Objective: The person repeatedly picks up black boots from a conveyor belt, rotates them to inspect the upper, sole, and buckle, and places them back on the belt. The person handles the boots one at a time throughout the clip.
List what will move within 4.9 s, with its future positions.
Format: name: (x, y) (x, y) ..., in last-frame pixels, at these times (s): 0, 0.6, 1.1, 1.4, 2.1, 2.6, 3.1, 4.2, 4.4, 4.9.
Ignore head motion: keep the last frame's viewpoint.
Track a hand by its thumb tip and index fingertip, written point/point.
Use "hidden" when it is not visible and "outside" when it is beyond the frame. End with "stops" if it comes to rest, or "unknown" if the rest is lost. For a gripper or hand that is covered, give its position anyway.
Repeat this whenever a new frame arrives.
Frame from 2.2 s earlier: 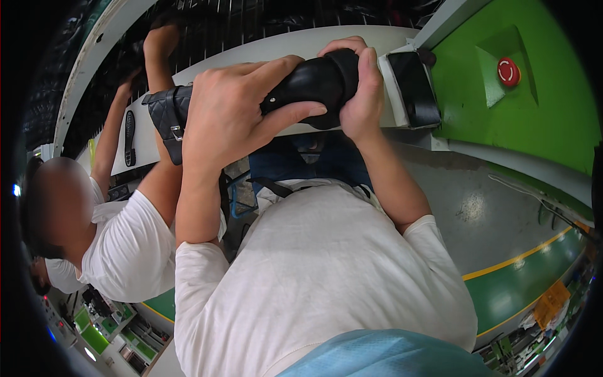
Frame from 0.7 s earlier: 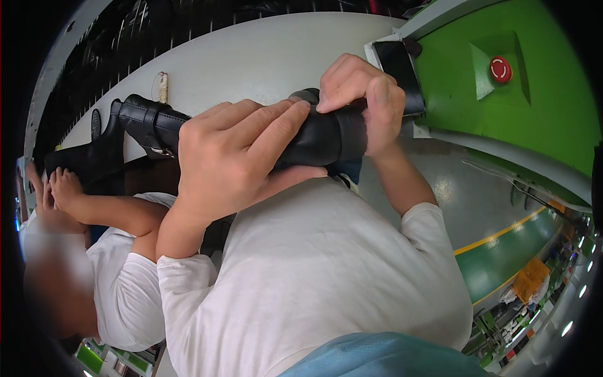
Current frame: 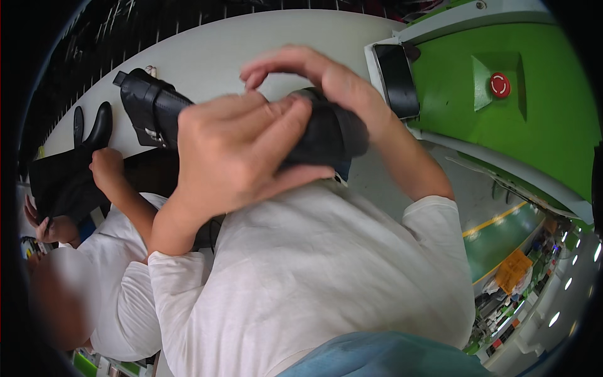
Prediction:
black quilted boot with buckles: (264, 127) (228, 86) (216, 80) (257, 49) (266, 73) (271, 61) (279, 58) (267, 81) (265, 77) (269, 76)
left hand: (309, 169)/(305, 104) (281, 71)/(252, 34) (275, 91)/(266, 78) (284, 115)/(273, 68) (288, 118)/(275, 73) (282, 110)/(273, 70) (271, 123)/(227, 87) (263, 139)/(249, 102) (264, 135)/(251, 105) (267, 129)/(258, 105)
right hand: (330, 66)/(257, 62) (311, 19)/(283, 12) (291, 139)/(287, 64) (305, 103)/(309, 69) (300, 109)/(307, 76) (315, 109)/(317, 55) (277, 127)/(264, 79) (276, 123)/(271, 121) (273, 123)/(269, 115) (291, 126)/(285, 93)

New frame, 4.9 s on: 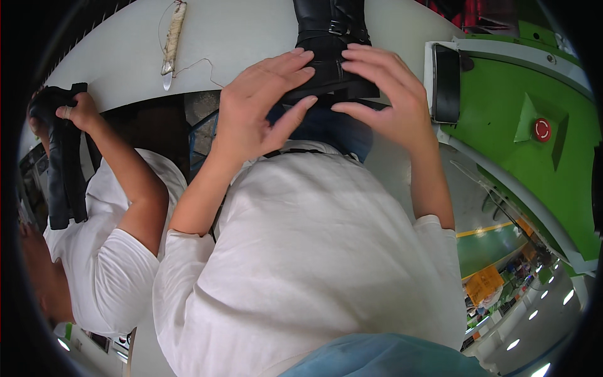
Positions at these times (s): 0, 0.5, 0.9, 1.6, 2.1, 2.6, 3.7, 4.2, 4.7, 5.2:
black quilted boot with buckles: (330, 42) (332, 37) (346, 33) (375, 49) (390, 40) outside (294, 6) outside hidden hidden
left hand: (312, 100)/(310, 71) (323, 89)/(313, 71) (306, 109)/(294, 78) (291, 164)/(269, 96) (281, 166)/(277, 108) (345, 83)/outside outside outside unknown
right hand: (338, 103)/(344, 66) (338, 105)/(350, 67) (352, 56)/(355, 32) (401, 71)/(392, 35) (414, 76)/(409, 37) (317, 69)/(351, 30) (324, 47)/(322, 60) (326, 72)/(329, 72) (316, 59)/(322, 59) outside

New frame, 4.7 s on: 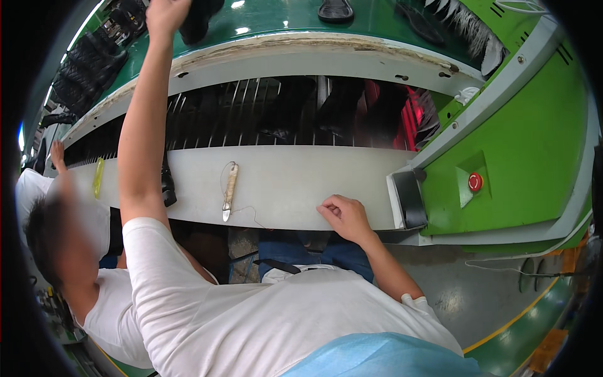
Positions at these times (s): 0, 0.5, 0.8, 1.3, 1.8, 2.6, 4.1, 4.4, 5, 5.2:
black quilted boot with buckles: (200, 14) (182, 36) stops
black buckled boot upper: hidden hidden hidden (300, 130) (377, 136) (381, 166) (363, 183) (360, 183) (365, 177) (361, 179)
black rubber sole: (420, 24) (420, 24) (420, 24) (377, 24) (294, 41) (298, 184) (308, 192) stops
left hand: outside outside (300, 16)/(285, 10) (349, 25)/(329, 9) outside (293, 155)/(296, 162) (372, 148)/(378, 138) (372, 148)/(377, 142) (372, 146)/(378, 139) (362, 152)/(370, 144)
right hand: (318, 208)/(322, 208) (288, 99)/(297, 85) (267, 78)/(267, 63) (302, 95)/(306, 88) (390, 153)/(358, 163) (355, 201)/(370, 191) (389, 144)/(379, 152) (385, 144)/(374, 150) (384, 148)/(383, 166) (374, 168)/(370, 178)

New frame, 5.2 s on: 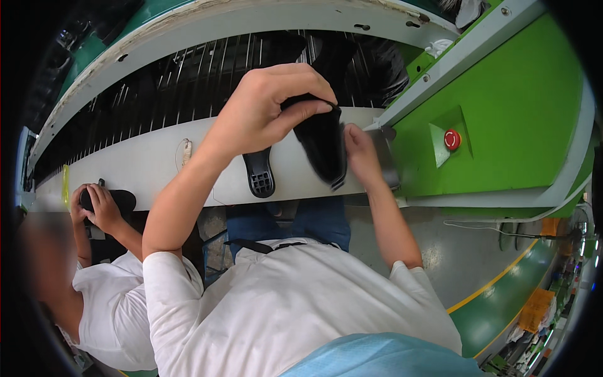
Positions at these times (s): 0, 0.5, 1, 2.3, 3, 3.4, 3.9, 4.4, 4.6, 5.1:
black buckled boot upper: (322, 141) (364, 179) (358, 189) (305, 227) (306, 227) (304, 225) (304, 227) (305, 237) (306, 238) (300, 239)
black rubber sole: (258, 165) (258, 165) (262, 155) (255, 131) (255, 132) (256, 134) (259, 126) (255, 135) (257, 135) (257, 143)
left hand: (319, 109)/(327, 100) (377, 226)/(379, 190) (262, 116)/(255, 110) (277, 145)/(270, 115) (277, 146)/(270, 118) (281, 153)/(271, 120) (287, 150)/(277, 115) (291, 161)/(273, 114) (289, 162)/(278, 123) (280, 170)/(275, 132)
right hand: (338, 129)/(335, 139) (356, 143)/(342, 131) (361, 131)/(332, 135) (293, 169)/(283, 179) (293, 170)/(281, 176) (291, 176)/(284, 178) (292, 173)/(283, 170) (296, 185)/(281, 171) (296, 187)/(282, 173) (291, 197)/(278, 175)

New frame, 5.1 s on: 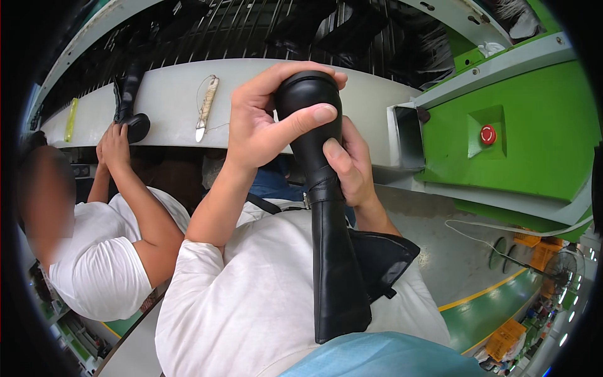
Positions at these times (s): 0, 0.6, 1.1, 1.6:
black buckled boot upper: (327, 193) (328, 192) (342, 203) (338, 204)
black rubber sole: (307, 76) (305, 83) (320, 120) (314, 125)
left hand: (326, 110)/(328, 71) (290, 106)/(288, 69) (300, 149)/(301, 111) (292, 151)/(297, 120)
right hand: (327, 145)/(311, 123) (327, 160)/(345, 129) (350, 162)/(335, 149) (342, 164)/(331, 149)

